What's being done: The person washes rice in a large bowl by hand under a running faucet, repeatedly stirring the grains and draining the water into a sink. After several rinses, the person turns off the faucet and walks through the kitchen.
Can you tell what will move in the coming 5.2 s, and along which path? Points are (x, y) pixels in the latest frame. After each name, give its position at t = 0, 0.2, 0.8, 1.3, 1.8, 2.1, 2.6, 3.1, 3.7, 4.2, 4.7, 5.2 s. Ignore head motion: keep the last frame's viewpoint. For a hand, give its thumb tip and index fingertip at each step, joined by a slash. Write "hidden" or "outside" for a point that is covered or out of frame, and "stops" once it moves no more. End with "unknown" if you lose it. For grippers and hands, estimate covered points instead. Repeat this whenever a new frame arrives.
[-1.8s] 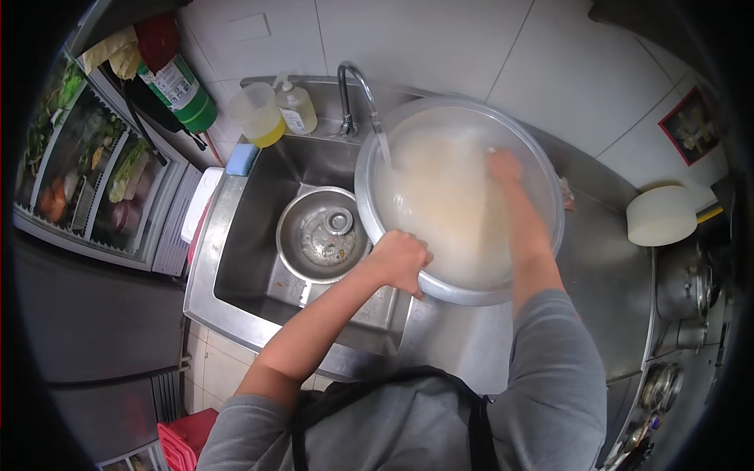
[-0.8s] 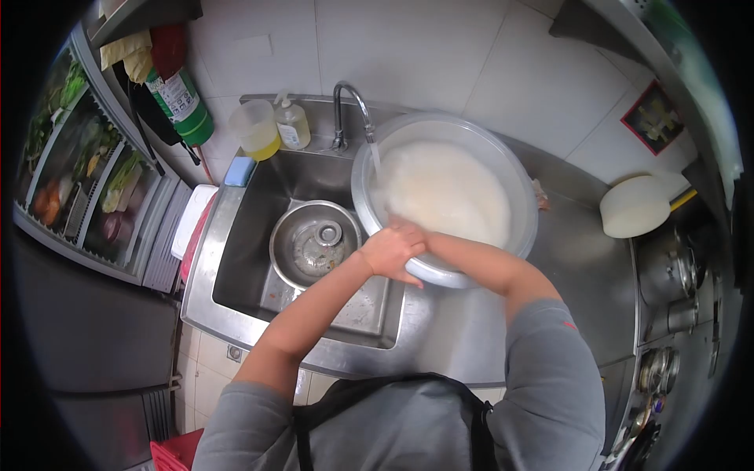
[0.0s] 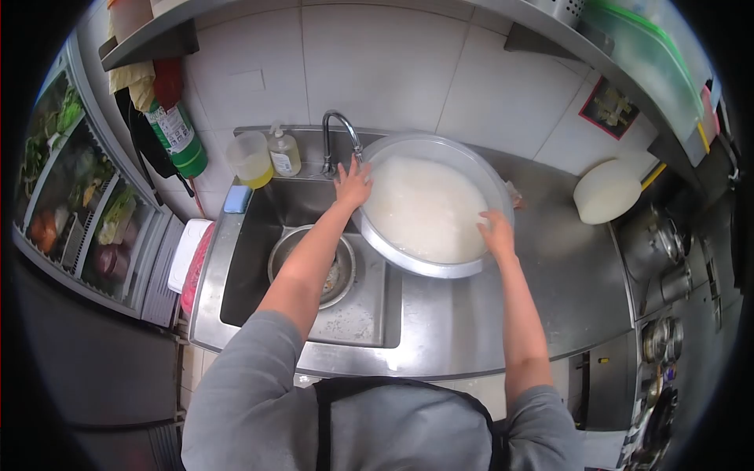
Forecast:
large metal bowl of rice: (431, 205) (433, 204) (452, 242) (474, 273) (482, 282) (479, 280) (476, 277) (472, 273) (467, 270) (475, 263) (464, 269) (468, 274)
left hand: (373, 178)/(367, 161) (368, 176)/(370, 165) (371, 229)/(362, 218) (404, 281)/(401, 266) (408, 303)/(405, 289) (402, 301)/(406, 291) (397, 302)/(405, 294) (392, 303)/(401, 294) (389, 304)/(399, 296) unknown
right hand: (481, 226)/(481, 211) (494, 229)/(512, 219) (526, 264)/(532, 247) (565, 276)/(576, 261) (587, 263)/(599, 247) (584, 251)/(595, 231) (583, 240)/(592, 217) (578, 228)/(590, 203) (575, 215)/(582, 191) (572, 211)/(580, 187) (570, 208)/(577, 185) (563, 262)/(571, 243)

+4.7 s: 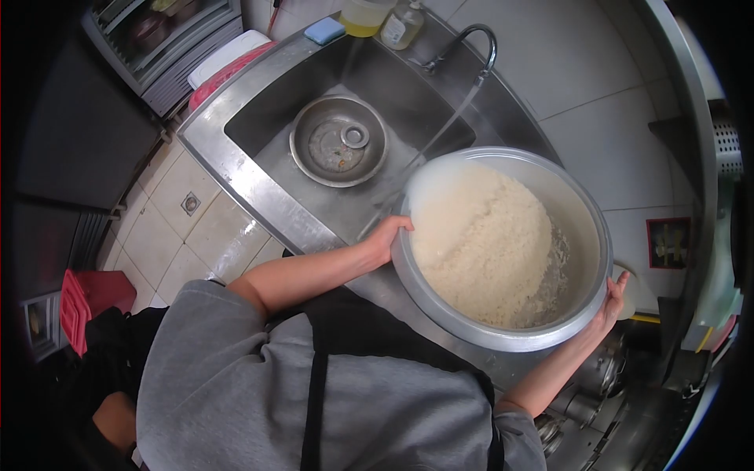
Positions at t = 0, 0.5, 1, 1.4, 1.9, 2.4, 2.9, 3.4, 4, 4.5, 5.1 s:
large metal bowl of rice: (502, 248) (495, 254) (491, 198) (490, 158) (493, 155) (499, 151) stops
left hand: (412, 224)/(424, 223) (433, 242)/(432, 220) (442, 137)/(441, 122) (465, 141)/(477, 118) (453, 114)/(465, 104) (436, 106)/(454, 90) (438, 105)/(455, 92) (438, 104)/(452, 98) (437, 105)/(451, 99) unknown
right hand: (608, 279)/(624, 268) (562, 311)/(575, 302) (529, 259)/(543, 256) (520, 226)/(537, 235) (522, 226)/(546, 232) (516, 141)/(519, 143) (432, 104)/(432, 105) (497, 171)/(498, 169) (440, 178)/(434, 182) (473, 99)/(476, 99) (445, 189)/(440, 181)

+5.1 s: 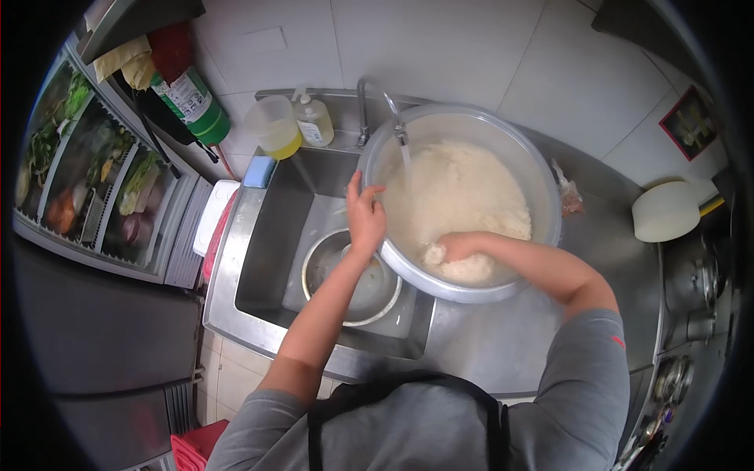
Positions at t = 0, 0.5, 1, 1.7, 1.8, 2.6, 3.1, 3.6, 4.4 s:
left hand: (375, 203)/(383, 189) (419, 234)/(418, 227) (416, 234)/(417, 225) (415, 232)/(416, 227) (414, 233)/(417, 227) (417, 232)/(418, 228) (415, 233)/(418, 223) stops
right hand: (438, 263)/(433, 254) (449, 144)/(459, 138) (407, 216)/(407, 218) (434, 141)/(442, 140) (412, 144)/(418, 141) (490, 168)/(498, 170) (404, 160)/(402, 162) (471, 224)/(469, 230) (392, 178)/(388, 183)

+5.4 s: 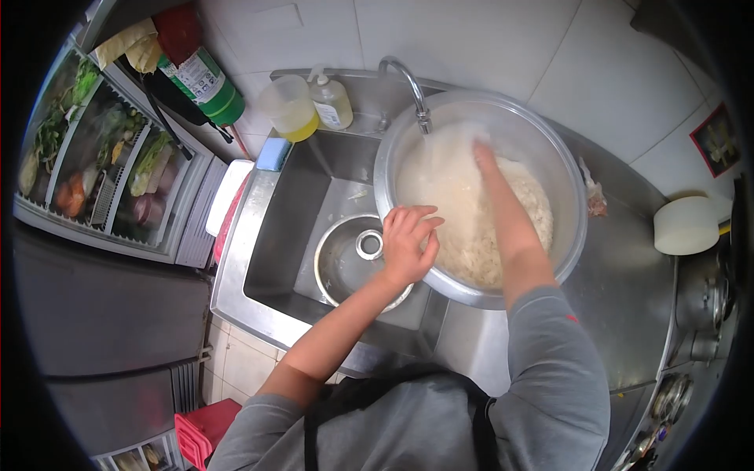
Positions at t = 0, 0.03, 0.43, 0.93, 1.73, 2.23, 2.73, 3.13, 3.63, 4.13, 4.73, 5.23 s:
left hand: (432, 230)/(439, 219) (432, 230)/(438, 219) (432, 233)/(438, 222) (435, 233)/(437, 224) (441, 292)/(445, 258) (442, 280)/(465, 249) (436, 285)/(441, 258) (441, 283)/(467, 247) (436, 284)/(452, 252) (441, 283)/(464, 250) (435, 283)/(450, 253) (437, 281)/(441, 261)
right hand: (468, 136)/(473, 136) (463, 134)/(466, 134) (431, 219)/(428, 215) (457, 259)/(433, 249) (505, 193)/(501, 162) (434, 233)/(421, 213) (480, 180)/(479, 143) (456, 254)/(448, 235) (462, 170)/(465, 133) (475, 258)/(474, 226) (483, 166)/(487, 129) (450, 244)/(445, 225)

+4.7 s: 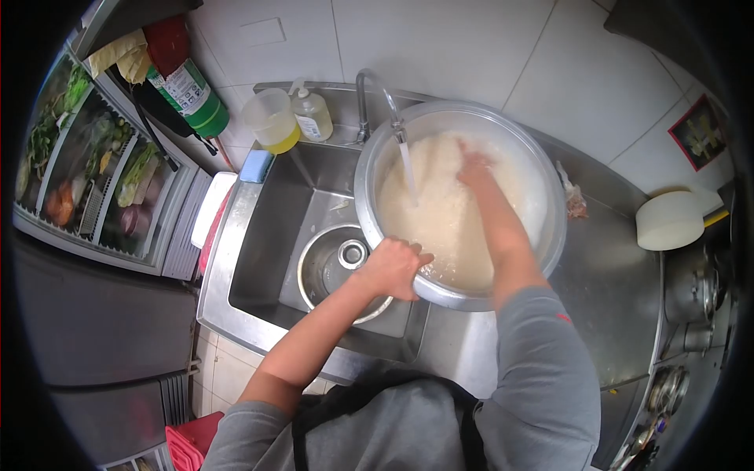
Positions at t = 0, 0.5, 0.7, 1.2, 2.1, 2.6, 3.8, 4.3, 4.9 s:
right hand: (459, 173)/(463, 137) (429, 250)/(423, 232) (398, 220)/(394, 201) (466, 181)/(478, 150) (433, 174)/(437, 145) (455, 247)/(458, 232) (443, 253)/(435, 238) (448, 176)/(445, 142) (437, 258)/(432, 249)

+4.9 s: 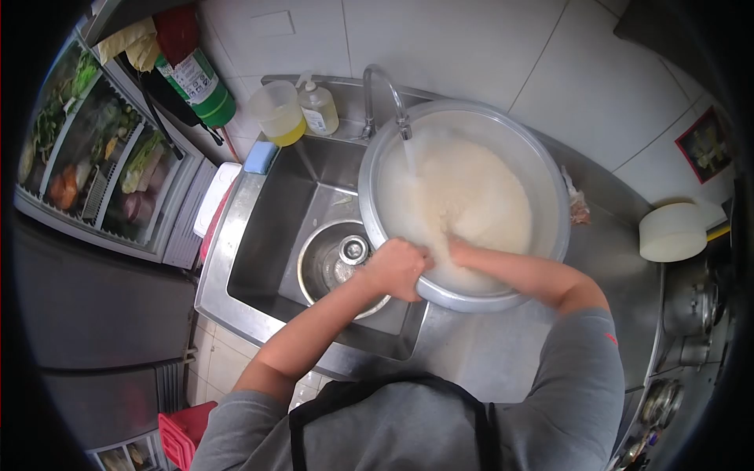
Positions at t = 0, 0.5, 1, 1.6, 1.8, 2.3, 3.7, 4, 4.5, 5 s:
large metal bowl of rice: (464, 205) (466, 206) (465, 208) (465, 208) (465, 208) (465, 208) (472, 212) (477, 219) (495, 308) (519, 345)
left hand: (416, 285)/(420, 266) (416, 289)/(420, 266) (418, 289)/(422, 266) (419, 288)/(419, 267) (418, 287)/(420, 267) (417, 287)/(421, 267) (391, 174)/(364, 159) (384, 184)/(365, 174) (400, 310)/(390, 284) (419, 346)/(416, 319)
right hand: (438, 258)/(433, 248) (424, 177)/(431, 146) (453, 221)/(450, 198) (412, 194)/(402, 175) (405, 164)/(407, 156) (405, 161)/(407, 144) (555, 249)/(578, 235) (552, 257)/(563, 244) (576, 337)/(590, 310) (619, 357)/(637, 336)

